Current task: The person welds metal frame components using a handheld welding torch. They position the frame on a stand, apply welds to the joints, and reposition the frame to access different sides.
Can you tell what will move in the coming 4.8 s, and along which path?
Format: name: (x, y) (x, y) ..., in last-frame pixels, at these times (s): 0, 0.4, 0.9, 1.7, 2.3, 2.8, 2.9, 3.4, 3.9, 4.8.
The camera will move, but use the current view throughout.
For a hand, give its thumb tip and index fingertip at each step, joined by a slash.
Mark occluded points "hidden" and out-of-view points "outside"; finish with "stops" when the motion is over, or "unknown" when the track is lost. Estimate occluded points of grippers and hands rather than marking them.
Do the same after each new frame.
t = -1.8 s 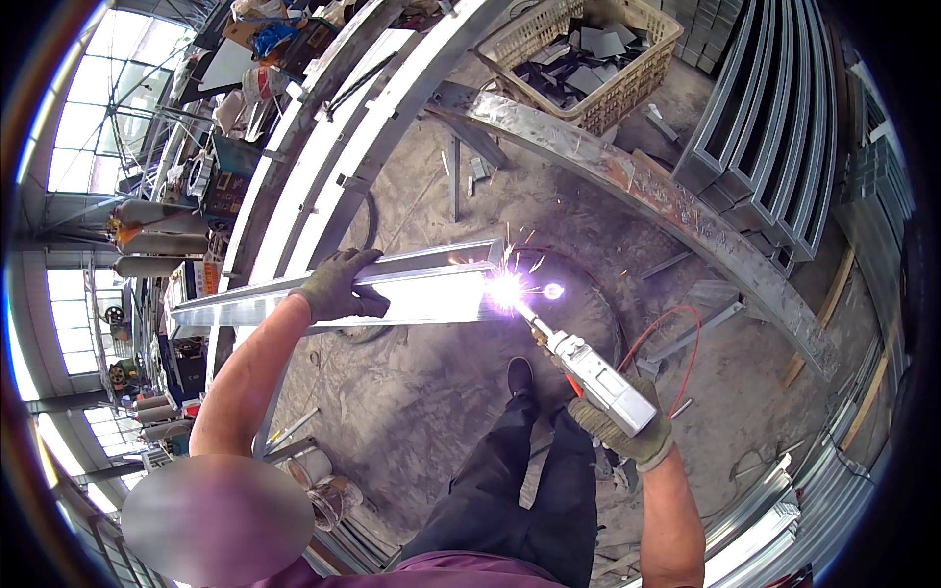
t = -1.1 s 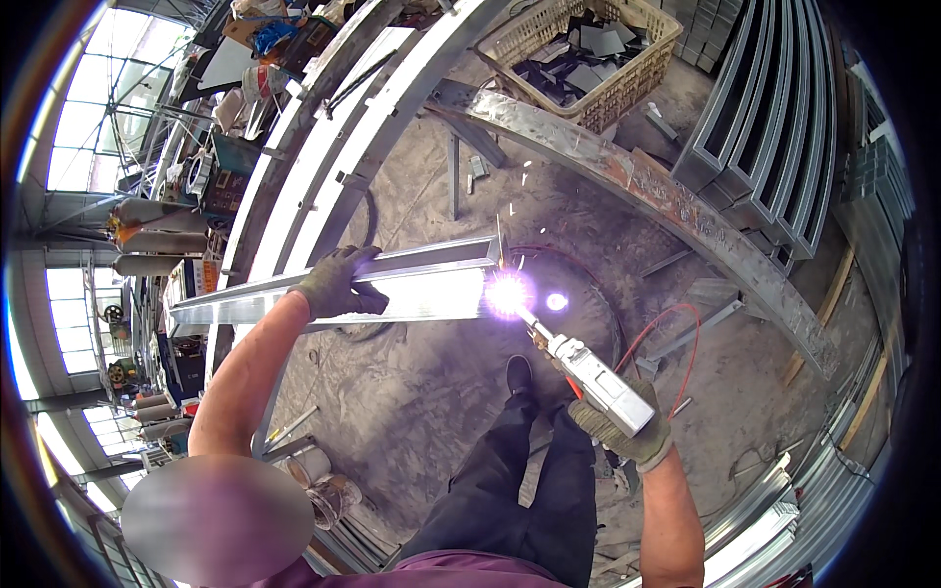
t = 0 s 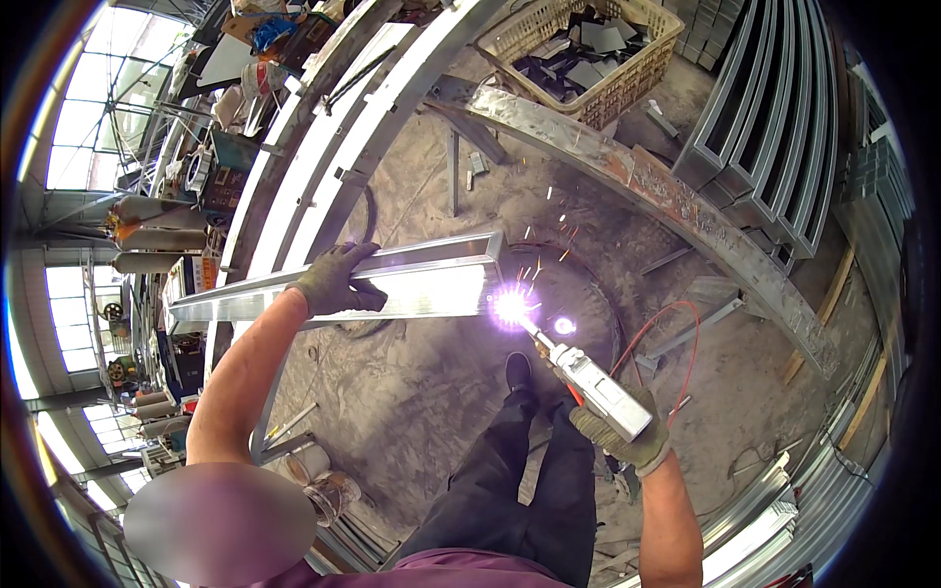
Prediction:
handheld laser welding torch: (594, 385) (594, 388) (599, 391) (592, 365) (590, 364) (588, 363) (588, 363) (587, 367) (607, 377) (588, 394)
right hand: (588, 419)/(583, 384) (579, 418)/(579, 397) (580, 429)/(588, 402) (572, 408)/(572, 380) (566, 408)/(567, 389) (570, 403)/(566, 379) (557, 404)/(563, 382) (556, 403)/(563, 384) (596, 412)/(584, 384) (570, 429)/(573, 403)

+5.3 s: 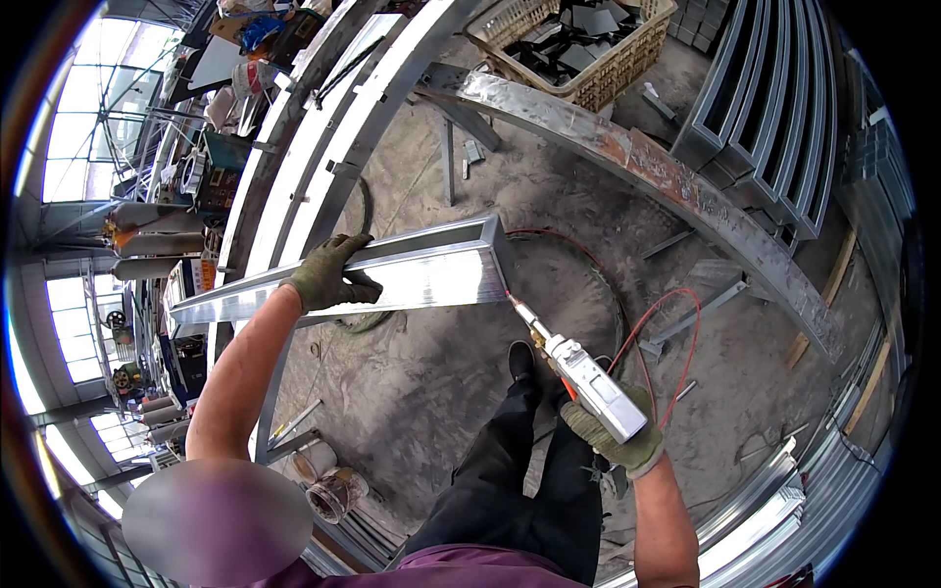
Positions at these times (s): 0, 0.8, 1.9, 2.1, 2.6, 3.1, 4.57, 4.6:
long rectangular metal frame: (372, 275) (372, 276) (373, 275) (373, 274) (372, 275) (372, 274) (314, 308) (320, 308)
handheld laser welding torch: (588, 381) (587, 384) (589, 389) (587, 388) (584, 386) (581, 388) (637, 443) (635, 446)
left hand: (375, 298)/(368, 240) (368, 301)/(367, 239) (375, 299)/(370, 239) (375, 299)/(371, 238) (373, 299)/(370, 236) (372, 299)/(368, 237) (419, 301)/(431, 271) (416, 302)/(430, 274)
right hand: (569, 419)/(573, 393) (569, 419)/(573, 395) (568, 428)/(571, 412) (567, 426)/(571, 406) (563, 423)/(569, 402) (559, 422)/(567, 404) (606, 463)/(620, 447) (605, 465)/(619, 450)

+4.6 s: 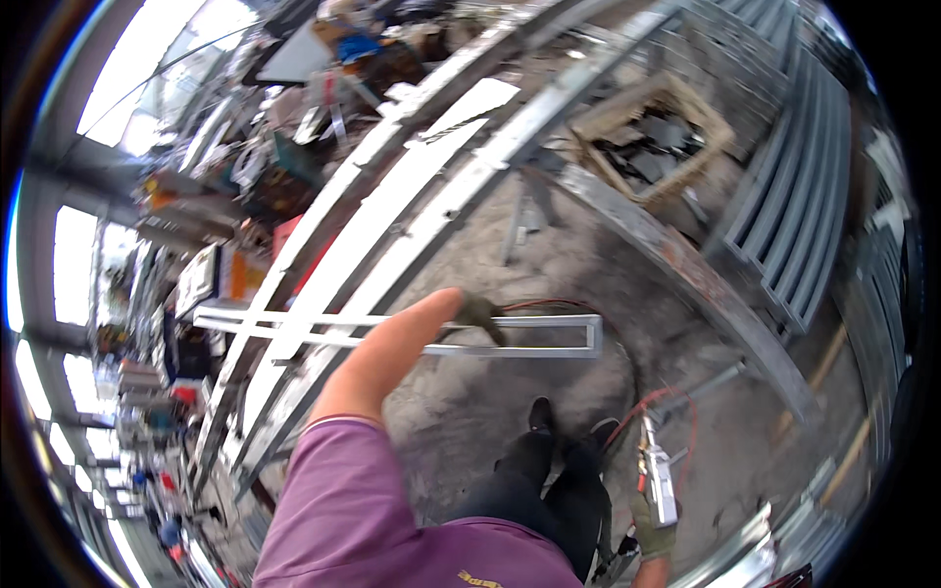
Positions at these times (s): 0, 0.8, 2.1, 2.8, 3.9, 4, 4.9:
long rectangular metal frame: (403, 334) (435, 335) (454, 333) (449, 325) stops
handheld laser welding torch: (659, 476) (649, 440) (671, 361) (658, 367) (645, 362) stops
left hand: (501, 347)/(506, 325) (498, 356)/(490, 299) (470, 368)/(470, 305) (467, 358)/(459, 300) stops
right hand: (636, 490)/(645, 480) (621, 463)/(633, 450) (663, 395)/(659, 366) (650, 403)/(647, 386) (638, 400)/(638, 372) stops

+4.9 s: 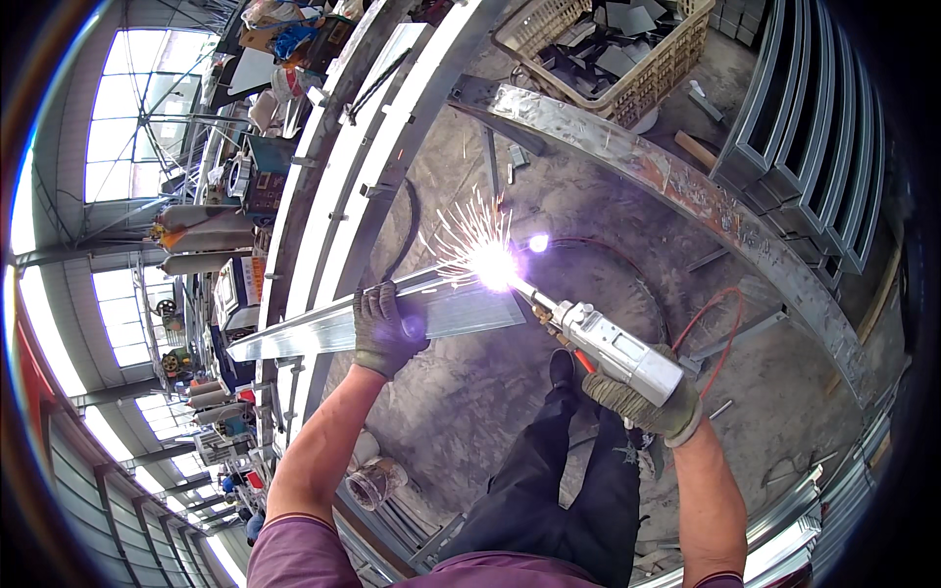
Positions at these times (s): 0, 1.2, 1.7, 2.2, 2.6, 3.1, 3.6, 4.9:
handheld laser welding torch: (609, 344) (610, 351) (611, 355) (612, 358) (613, 362) (615, 366) (618, 372) (622, 386)
right hand: (597, 393)/(592, 365) (606, 402)/(591, 382) (601, 405)/(598, 372) (605, 406)/(600, 375) (607, 411)/(598, 399) (608, 412)/(597, 399) (611, 412)/(604, 382) (607, 423)/(609, 396)

